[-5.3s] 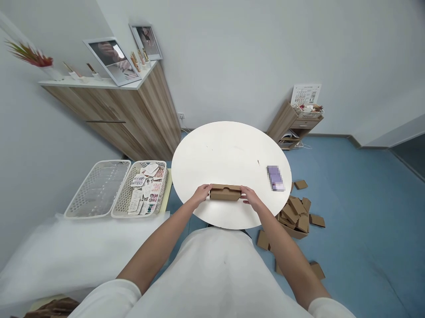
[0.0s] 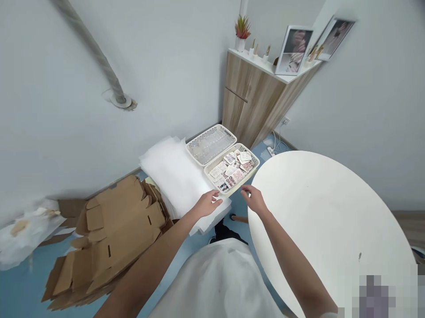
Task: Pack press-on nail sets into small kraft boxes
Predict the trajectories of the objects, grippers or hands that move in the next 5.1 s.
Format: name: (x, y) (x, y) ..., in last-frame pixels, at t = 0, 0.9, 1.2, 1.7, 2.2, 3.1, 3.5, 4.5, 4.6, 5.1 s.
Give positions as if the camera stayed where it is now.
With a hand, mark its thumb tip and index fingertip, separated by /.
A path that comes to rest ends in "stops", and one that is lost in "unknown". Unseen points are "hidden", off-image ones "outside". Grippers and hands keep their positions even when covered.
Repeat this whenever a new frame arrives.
card of purple press-on nails: (229, 170) (229, 170) (227, 165) (228, 167) (231, 170) (257, 241) (300, 257) (318, 265) (316, 264) (302, 253)
left hand: (222, 200)/(221, 192) (228, 168)/(222, 164) (225, 171)/(219, 166) (224, 170)/(223, 171) (226, 173)/(225, 174) (265, 234)/(265, 224) (286, 258)/(286, 238) (310, 265)/(303, 253) (309, 263)/(303, 251) (298, 250)/(296, 238)
right hand: (243, 191)/(240, 187) (229, 172)/(229, 163) (229, 174)/(229, 168) (229, 172)/(228, 168) (234, 175)/(237, 164) (265, 246)/(263, 244) (310, 273)/(302, 267) (322, 282)/(325, 258) (319, 281)/(323, 258) (293, 266)/(313, 252)

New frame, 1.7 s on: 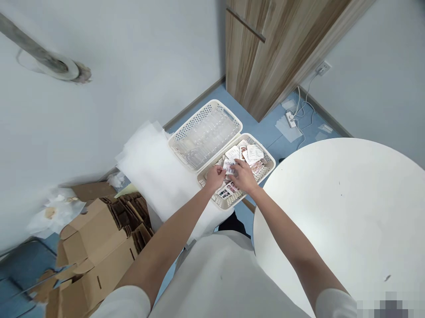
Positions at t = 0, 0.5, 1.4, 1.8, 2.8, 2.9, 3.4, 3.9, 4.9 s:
card of purple press-on nails: (229, 168) (232, 181) (260, 267) (302, 286) (318, 287) (316, 286) (306, 277) (285, 254) (269, 226)
left hand: (225, 171)/(224, 172) (224, 189)/(223, 188) (274, 296)/(275, 275) outside/(303, 294) outside/(320, 299) outside/(320, 295) (315, 298)/(314, 277) (282, 270)/(297, 253) (258, 235)/(264, 228)
right hand: (230, 176)/(230, 169) (235, 198)/(241, 179) (273, 309)/(269, 297) outside outside/(349, 307) outside/(345, 305) (303, 302)/(332, 292) (282, 270)/(302, 258) (264, 243)/(272, 233)

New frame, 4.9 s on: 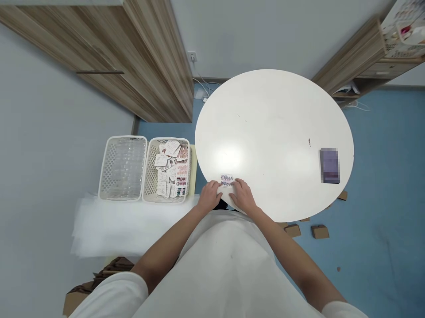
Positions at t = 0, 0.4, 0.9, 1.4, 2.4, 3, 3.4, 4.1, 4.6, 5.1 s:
card of purple press-on nails: (227, 181) (222, 174) (213, 164) stops
left hand: (221, 194)/(223, 185) (218, 191)/(219, 181) (211, 180)/(210, 169) (211, 180)/(209, 169) (211, 181)/(210, 170) (212, 186)/(208, 173) (226, 202)/(222, 193) (204, 248)/(190, 233) (168, 290)/(161, 266) (134, 249)/(130, 233)
right hand: (231, 195)/(231, 183) (226, 192)/(224, 181) (217, 180)/(215, 171) (217, 181)/(216, 170) (218, 181)/(216, 170) (222, 180)/(223, 168) (246, 196)/(242, 182) (232, 215)/(225, 210) (196, 239)/(189, 231) (159, 212)/(154, 207)

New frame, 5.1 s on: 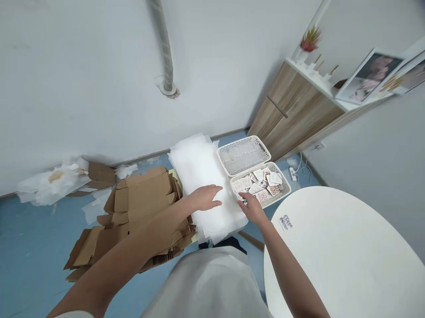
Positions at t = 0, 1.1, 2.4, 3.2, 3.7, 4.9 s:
clear hinged plastic case: hidden (234, 171) (238, 165) (278, 283) outside outside
left hand: (222, 204)/(224, 191) (230, 169)/(233, 164) (233, 167)/(226, 155) (279, 274)/(276, 259) outside outside
right hand: (240, 202)/(238, 194) (233, 175)/(237, 168) (244, 171)/(242, 168) (292, 312)/(288, 296) outside outside

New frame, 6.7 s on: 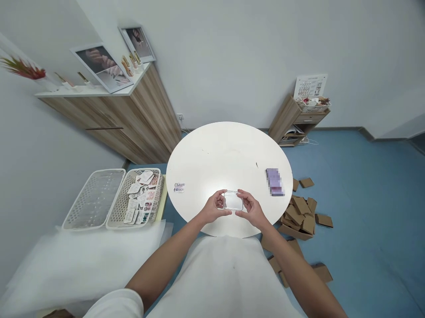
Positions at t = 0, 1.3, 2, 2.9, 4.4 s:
clear hinged plastic case: (233, 201) (231, 204) (232, 203) (232, 192) (232, 188)
left hand: (231, 212)/(229, 191) (225, 220)/(225, 211) (226, 215)/(225, 207) (228, 207)/(225, 199) (222, 209)/(219, 205)
right hand: (237, 214)/(238, 196) (244, 199)/(236, 200) (238, 215)/(239, 208) (237, 208)/(239, 198) (240, 208)/(242, 196)

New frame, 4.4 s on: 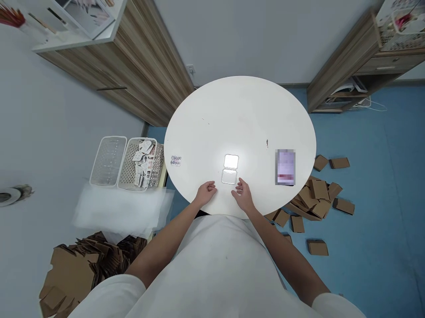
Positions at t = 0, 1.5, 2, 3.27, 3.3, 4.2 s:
card of purple press-on nails: (175, 161) (175, 161) (182, 168) (230, 176) (230, 177) (217, 191)
clear hinged plastic case: (230, 170) (230, 170) (230, 170) (230, 170) (230, 170) (220, 183)
left hand: (216, 189)/(215, 183) (175, 167)/(174, 155) (180, 174)/(181, 161) (223, 184)/(227, 171) (223, 184)/(227, 171) (212, 187)/(213, 185)
right hand: (234, 192)/(240, 179) (181, 167)/(184, 156) (189, 173)/(189, 159) (233, 185)/(234, 170) (233, 185)/(235, 170) (225, 196)/(227, 184)

